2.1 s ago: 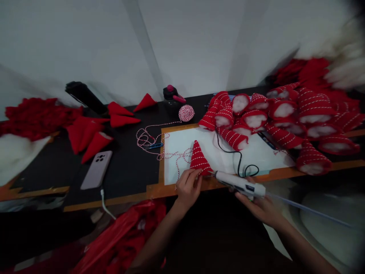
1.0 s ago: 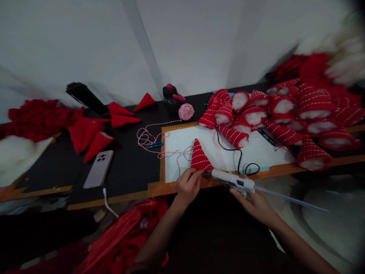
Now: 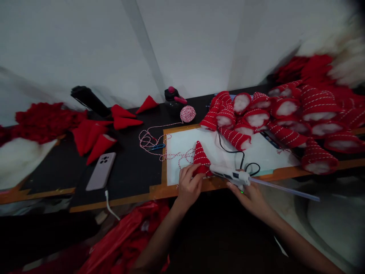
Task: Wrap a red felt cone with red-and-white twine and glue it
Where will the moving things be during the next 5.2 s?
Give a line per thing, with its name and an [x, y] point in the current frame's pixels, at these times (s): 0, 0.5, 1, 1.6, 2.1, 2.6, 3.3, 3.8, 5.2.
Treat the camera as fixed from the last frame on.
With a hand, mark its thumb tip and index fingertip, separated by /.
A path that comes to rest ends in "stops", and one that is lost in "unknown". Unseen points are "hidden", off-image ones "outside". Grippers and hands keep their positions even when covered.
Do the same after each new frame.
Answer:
white hot glue gun: [232, 175] [231, 173] [225, 165] [225, 160] [219, 157] [220, 153] [217, 152] [239, 150] [240, 155]
small thread snips: hidden hidden hidden hidden hidden hidden hidden [223, 174] [204, 181]
left hand: [200, 176]/[205, 176] [199, 175]/[204, 175] [198, 175]/[204, 176] [197, 175]/[203, 176] [197, 175]/[203, 176] [197, 175]/[203, 176] [197, 175]/[203, 176] [197, 175]/[200, 170] [194, 184]/[197, 184]
right hand: [230, 185]/[227, 178] [229, 184]/[226, 178] [222, 175]/[223, 178] [222, 170]/[225, 175] [217, 165]/[222, 171] [217, 161]/[224, 170] [215, 160]/[219, 164] [241, 159]/[247, 160] [201, 178]/[203, 189]

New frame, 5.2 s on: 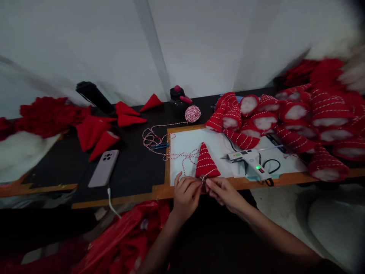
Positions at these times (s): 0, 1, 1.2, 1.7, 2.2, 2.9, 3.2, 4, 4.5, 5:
white hot glue gun: [246, 158] [246, 158] [246, 157] [269, 153] [262, 181] [254, 181] [255, 180] [256, 164] stops
small thread snips: [210, 183] [228, 171] [227, 173] [227, 173] [227, 173] [227, 173] [227, 173] [227, 173] hidden hidden
left hand: [199, 185]/[202, 185] [198, 178]/[203, 169] [204, 174]/[210, 172] [214, 169]/[215, 169] [217, 169]/[217, 169] [218, 169]/[218, 169] [217, 169]/[217, 169] [217, 169]/[217, 169] [221, 171]/[223, 170] [214, 175]/[213, 176]
right hand: [206, 180]/[208, 192] [235, 178]/[232, 168] [251, 168]/[256, 162] [272, 172]/[279, 161] [260, 192]/[255, 189] [252, 191]/[249, 187] [253, 191]/[252, 189] [227, 180]/[225, 174] [221, 175]/[219, 173] [220, 173]/[217, 171]

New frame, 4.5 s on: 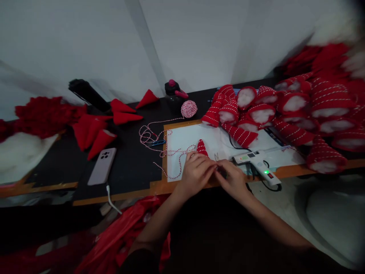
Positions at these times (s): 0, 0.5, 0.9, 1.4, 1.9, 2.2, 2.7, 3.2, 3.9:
left hand: [215, 167]/[217, 165] [209, 171]/[208, 172] [208, 169]/[207, 170] [207, 171]/[209, 168] [208, 171]/[206, 169] [209, 172]/[207, 170] [211, 172]/[209, 170] [209, 172]/[206, 166] [204, 170]/[205, 168]
right hand: [217, 170]/[214, 168] [215, 169]/[212, 166] [215, 168]/[212, 166] [213, 168]/[211, 167] [214, 169]/[211, 162] [215, 170]/[212, 167] [216, 171]/[214, 167] [215, 170]/[212, 168] [212, 173]/[215, 156]

